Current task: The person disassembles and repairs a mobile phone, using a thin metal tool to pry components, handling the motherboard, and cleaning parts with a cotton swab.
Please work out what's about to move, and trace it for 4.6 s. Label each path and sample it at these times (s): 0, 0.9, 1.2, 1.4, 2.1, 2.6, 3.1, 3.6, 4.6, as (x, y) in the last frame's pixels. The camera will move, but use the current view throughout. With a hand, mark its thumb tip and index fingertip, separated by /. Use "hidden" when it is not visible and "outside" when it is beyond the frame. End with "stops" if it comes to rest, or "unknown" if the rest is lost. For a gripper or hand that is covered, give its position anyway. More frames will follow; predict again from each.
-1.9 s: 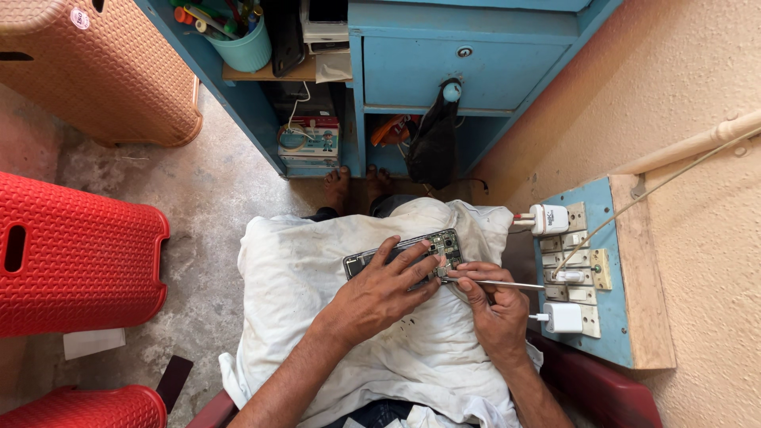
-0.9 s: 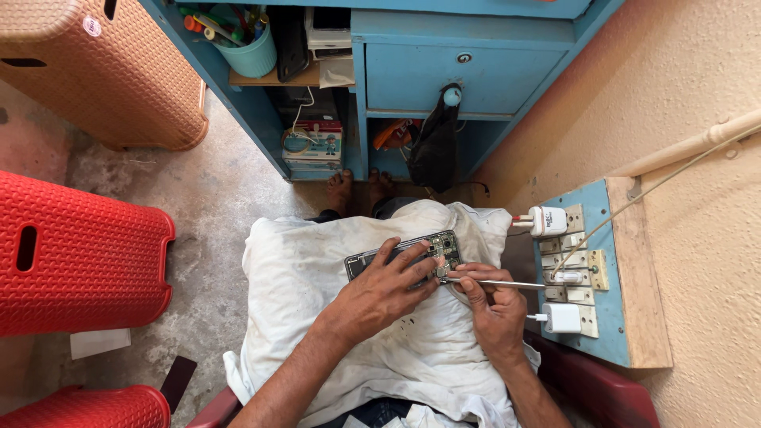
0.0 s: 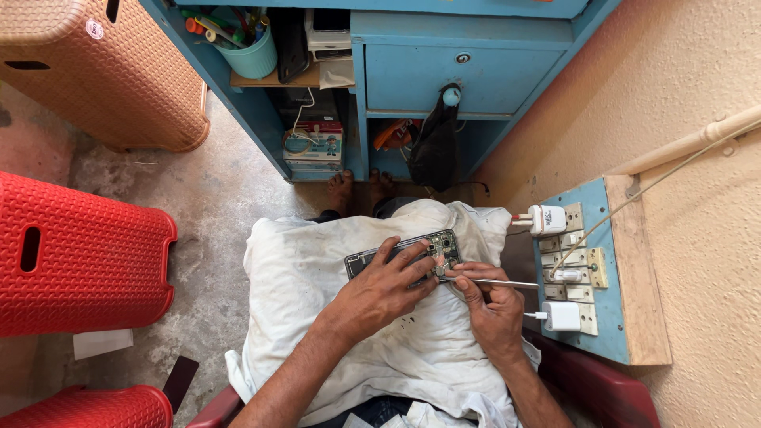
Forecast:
opened mobile phone: (403, 262) (402, 260) (401, 259) (400, 260) (400, 261) (401, 261) (400, 262) (401, 262) (423, 324)
left hand: (410, 304)/(434, 281) (411, 302)/(433, 279) (416, 297)/(433, 278) (415, 296)/(433, 278) (415, 297)/(433, 280) (414, 300)/(433, 281) (415, 298)/(433, 281) (416, 296)/(433, 279) (433, 298)/(409, 262)
right hand: (459, 281)/(460, 275) (461, 278)/(461, 274) (459, 280)/(457, 275) (457, 280)/(455, 275) (457, 280)/(457, 275) (459, 280)/(459, 275) (460, 280)/(459, 276) (456, 281)/(455, 275) (459, 300)/(449, 285)

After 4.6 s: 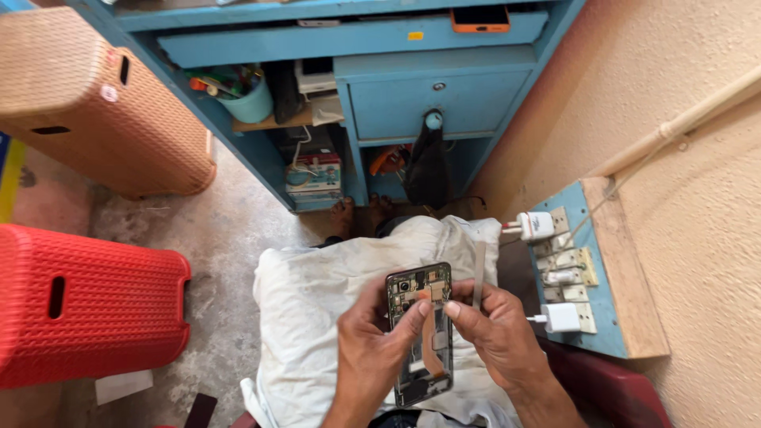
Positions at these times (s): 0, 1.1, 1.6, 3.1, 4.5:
opened mobile phone: (421, 333) (424, 330) (421, 334) (436, 334) (437, 347)
thin metal pry tool: (478, 285) (473, 288) (472, 289) (479, 286) (492, 318)
left hand: (427, 306)/(402, 274) (433, 318)/(427, 301) (426, 315)/(424, 302) (424, 312)/(421, 282) (427, 313)/(421, 281)
right hand: (454, 307)/(445, 293) (454, 306)/(446, 297) (455, 305)/(447, 297) (454, 298)/(445, 290) (470, 320)/(467, 307)

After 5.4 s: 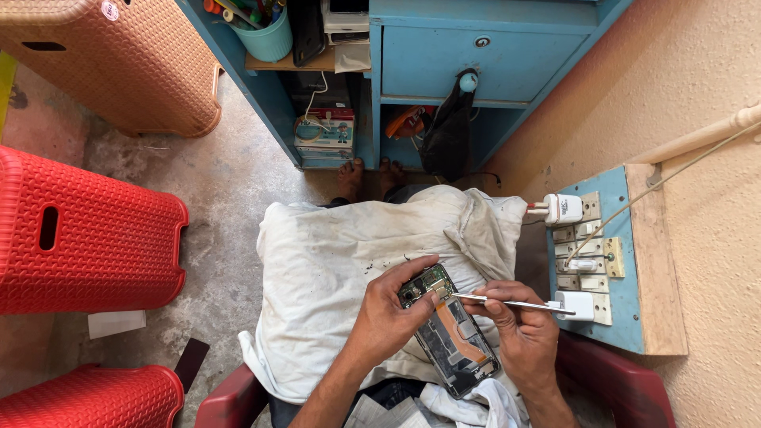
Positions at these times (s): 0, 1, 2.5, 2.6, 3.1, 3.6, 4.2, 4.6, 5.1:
opened mobile phone: (447, 329) (445, 341) (441, 349) (440, 349) (438, 350) (434, 351) (431, 354) stops
thin metal pry tool: (514, 303) (506, 325) (490, 343) (490, 346) (485, 351) (480, 354) (476, 380) (472, 389) (474, 390)
left hand: (437, 296)/(436, 259) (435, 305)/(428, 281) (420, 318)/(424, 296) (419, 319)/(422, 304) (420, 316)/(418, 317) (418, 317)/(418, 319) (418, 322)/(421, 323) stops
right hand: (492, 304)/(487, 293) (476, 322)/(473, 309) (456, 334)/(462, 323) (455, 336)/(461, 325) (448, 338)/(457, 329) (447, 341)/(455, 330) (440, 353)/(448, 345) (437, 359)/(444, 350) (437, 359)/(445, 351)

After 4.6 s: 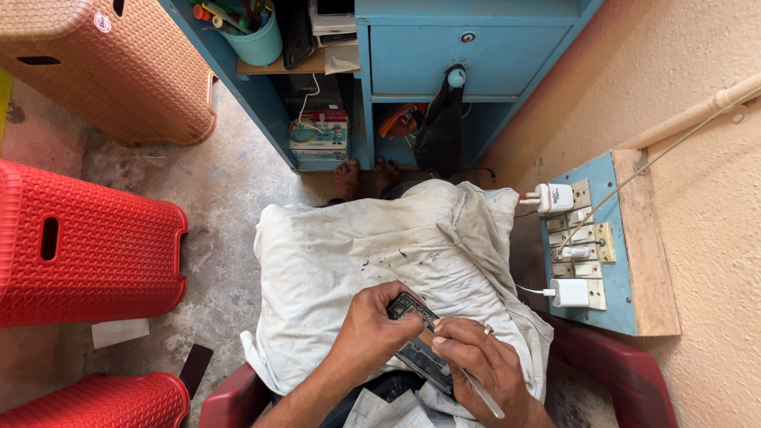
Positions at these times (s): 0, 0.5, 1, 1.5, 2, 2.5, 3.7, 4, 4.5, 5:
thin metal pry tool: (471, 378) (473, 378) (477, 369) (479, 370) (478, 371) (477, 373) (469, 371) (471, 370) (495, 344) (477, 353)
right hand: (436, 350)/(442, 340) (436, 350)/(443, 341) (440, 350)/(445, 339) (441, 348)/(448, 339) (440, 348)/(447, 338) (439, 350)/(444, 340) (436, 345)/(441, 336) (438, 345)/(444, 335) (458, 336)/(464, 323) (443, 340)/(449, 328)

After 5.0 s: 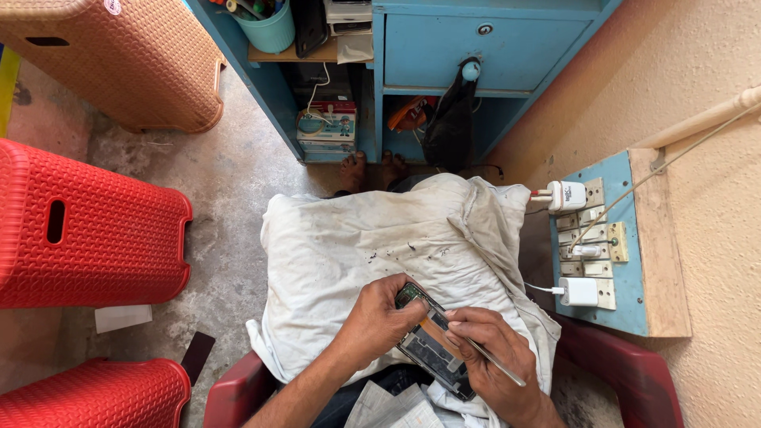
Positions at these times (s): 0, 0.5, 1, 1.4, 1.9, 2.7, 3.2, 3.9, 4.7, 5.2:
thin metal pry tool: (483, 351) (481, 351) (483, 351) (497, 338) (490, 338) (492, 338) (486, 341) (492, 335) (487, 327) (481, 323)
right hand: (449, 337)/(456, 325) (447, 339)/(454, 325) (452, 335)/(455, 327) (464, 332)/(468, 321) (459, 332)/(466, 322) (460, 331)/(466, 321) (453, 336)/(459, 324) (461, 332)/(464, 321) (460, 325)/(462, 312) (454, 323)/(457, 311)

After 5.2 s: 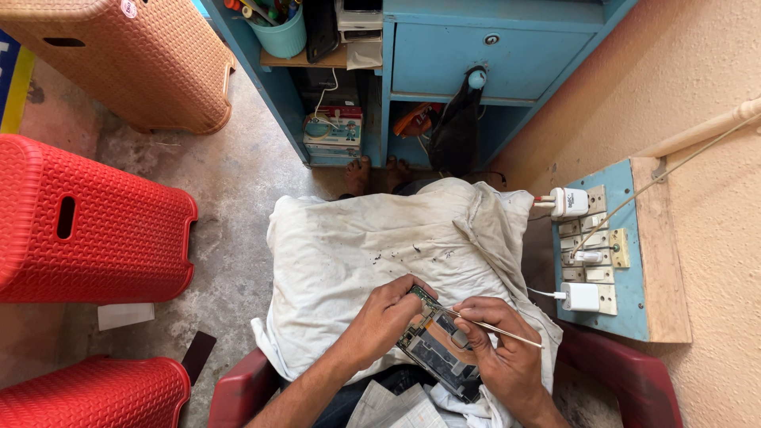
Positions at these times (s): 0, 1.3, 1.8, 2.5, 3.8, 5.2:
thin metal pry tool: (486, 326) (489, 326) (488, 326) (487, 326) (484, 327) (474, 298)
left hand: (415, 305)/(428, 303) (419, 306)/(428, 307) (426, 305)/(430, 308) (423, 308)/(424, 312) (425, 306)/(428, 310) (439, 285)/(439, 281)
right hand: (459, 325)/(463, 314) (459, 323)/(461, 313) (458, 322)/(459, 313) (457, 322)/(459, 312) (456, 324)/(458, 313) (452, 304)/(445, 301)

